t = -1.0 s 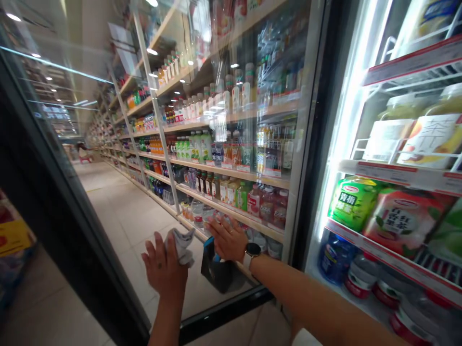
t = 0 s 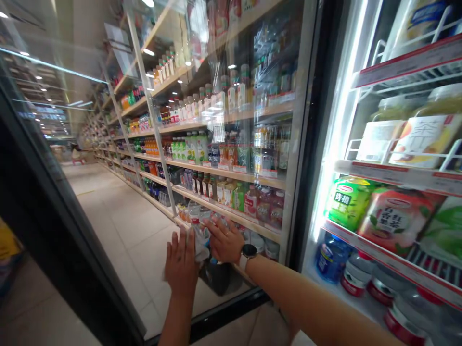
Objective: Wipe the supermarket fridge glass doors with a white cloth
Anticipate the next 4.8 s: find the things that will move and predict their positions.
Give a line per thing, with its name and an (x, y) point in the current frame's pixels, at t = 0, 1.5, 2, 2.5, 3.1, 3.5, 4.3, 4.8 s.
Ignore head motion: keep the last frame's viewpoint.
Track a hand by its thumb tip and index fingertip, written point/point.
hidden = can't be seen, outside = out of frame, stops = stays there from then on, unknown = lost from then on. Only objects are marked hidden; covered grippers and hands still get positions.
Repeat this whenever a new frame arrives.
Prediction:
white cloth: (196, 248) (132, 268) (204, 248) (142, 265) (201, 249) (149, 264) (209, 248) (131, 268)
left hand: (194, 249)/(189, 234) (140, 269)/(112, 259) (200, 252)/(192, 238) (145, 267)/(121, 257) (200, 252)/(191, 239) (151, 267)/(128, 254) (209, 253)/(203, 239) (142, 274)/(108, 265)

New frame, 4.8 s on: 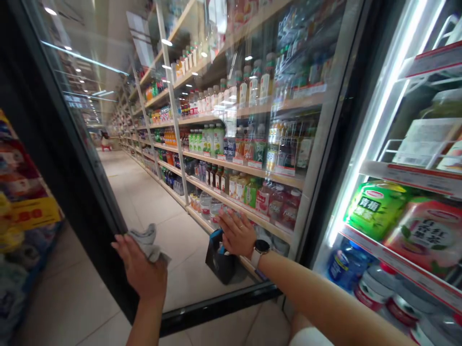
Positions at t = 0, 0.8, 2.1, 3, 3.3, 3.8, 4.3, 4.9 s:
white cloth: (147, 245) (203, 241) (204, 253) (207, 258) (206, 258) (160, 242) (191, 247) (193, 236)
left hand: (156, 252)/(129, 239) (201, 241)/(207, 231) (198, 251)/(213, 239) (200, 253)/(214, 240) (202, 253)/(214, 243) (163, 241)/(159, 227) (187, 248)/(194, 235) (189, 238)/(190, 224)
right hand: (223, 235)/(214, 218) (222, 234)/(213, 218) (242, 333)/(236, 309) (237, 272)/(236, 269) (223, 246)/(203, 246) (218, 239)/(199, 236) (212, 237)/(200, 228) (207, 238)/(197, 227)

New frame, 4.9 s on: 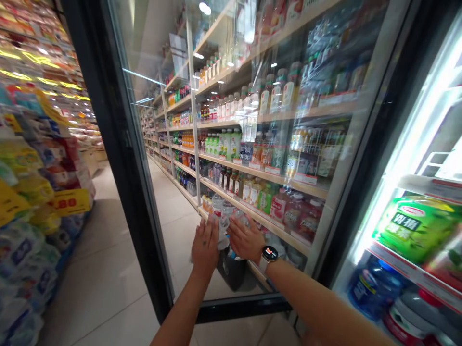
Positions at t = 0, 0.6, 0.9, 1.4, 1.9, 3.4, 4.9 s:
white cloth: (219, 235) (205, 235) (220, 237) (180, 232) (222, 241) (194, 234) (210, 238)
left hand: (214, 236)/(218, 223) (198, 240)/(202, 223) (214, 239)/(219, 225) (177, 239)/(174, 222) (213, 243)/(222, 231) (191, 238)/(192, 225) (203, 241)/(213, 227)

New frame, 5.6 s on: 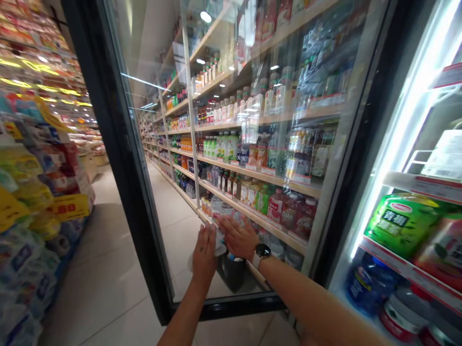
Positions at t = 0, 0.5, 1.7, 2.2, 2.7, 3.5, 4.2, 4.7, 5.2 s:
white cloth: (216, 243) (188, 237) (174, 238) (216, 237) (185, 232) (189, 237) (221, 241) (176, 239) (219, 241)
left hand: (209, 246)/(213, 230) (183, 241)/(188, 226) (175, 245)/(168, 229) (210, 240)/(214, 226) (184, 237)/(177, 221) (186, 237)/(181, 224) (217, 242)/(216, 229) (179, 245)/(164, 232) (215, 242)/(216, 229)

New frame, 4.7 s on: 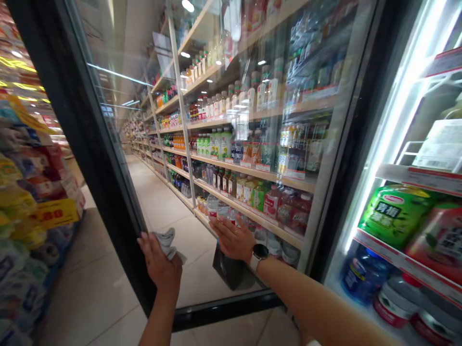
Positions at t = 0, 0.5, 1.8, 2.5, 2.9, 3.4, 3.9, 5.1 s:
white cloth: (166, 244) (213, 243) (206, 259) (205, 274) (184, 247) (199, 269) (199, 258) (197, 258)
left hand: (170, 250)/(153, 237) (209, 244)/(208, 231) (204, 257)/(215, 245) (208, 268)/(219, 255) (179, 245)/(184, 234) (203, 263)/(216, 250) (191, 259)/(205, 246) (190, 253)/(192, 246)

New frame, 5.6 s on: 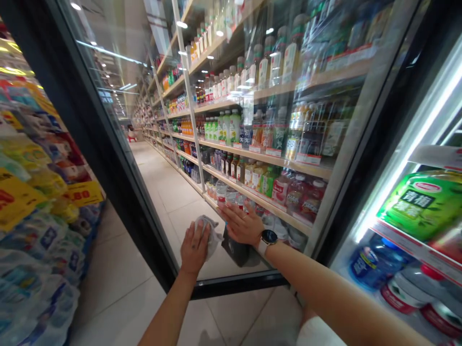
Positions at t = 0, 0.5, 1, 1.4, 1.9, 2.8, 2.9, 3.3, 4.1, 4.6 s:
white cloth: (207, 235) (188, 226) (210, 233) (212, 228) (184, 222) (189, 221) (190, 224) (192, 227) (236, 211) (231, 171)
black-framed glass fridge door: (222, 128) (222, 127) (223, 127) (223, 127) (222, 125) (215, 129) (211, 130) (222, 124) (235, 114) (237, 106)
left hand: (206, 240)/(211, 231) (188, 230)/(192, 219) (201, 238)/(211, 228) (215, 234)/(214, 224) (189, 227)/(182, 216) (202, 233)/(187, 220) (199, 235)/(187, 223) (205, 237)/(195, 225) (233, 220)/(243, 202) (224, 176)/(237, 149)
right hand: (228, 225)/(217, 211) (228, 224)/(216, 211) (229, 224)/(217, 211) (229, 223)/(217, 212) (230, 222)/(217, 211) (246, 226)/(224, 222) (255, 218)/(235, 211) (269, 199)/(260, 181) stops

